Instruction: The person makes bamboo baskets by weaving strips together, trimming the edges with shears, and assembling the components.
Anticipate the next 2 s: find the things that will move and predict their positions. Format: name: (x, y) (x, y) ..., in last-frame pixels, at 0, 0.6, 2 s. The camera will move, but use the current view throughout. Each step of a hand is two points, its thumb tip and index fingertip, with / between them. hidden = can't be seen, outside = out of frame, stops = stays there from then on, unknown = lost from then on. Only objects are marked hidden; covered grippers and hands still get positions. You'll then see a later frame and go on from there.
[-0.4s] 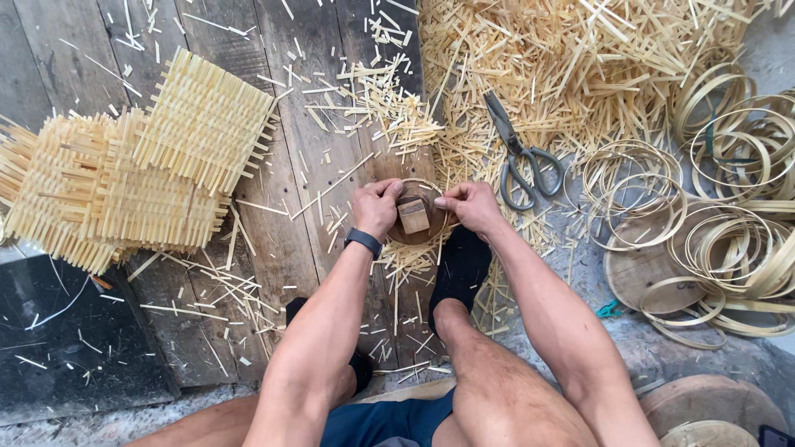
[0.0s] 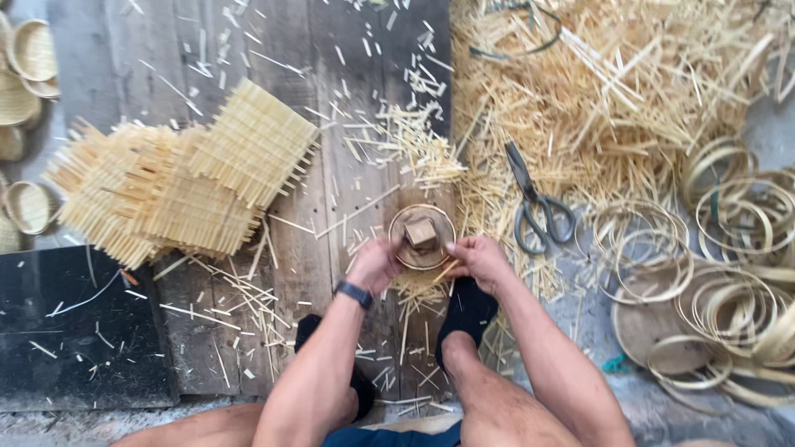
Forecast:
round wooden mold with block handle: (421, 235) (424, 248) (408, 249)
left hand: (395, 232)/(402, 232) (411, 226)/(410, 218) (269, 180)/(276, 184)
right hand: (448, 245)/(447, 252) (416, 252)/(432, 244) (428, 267)/(443, 236)

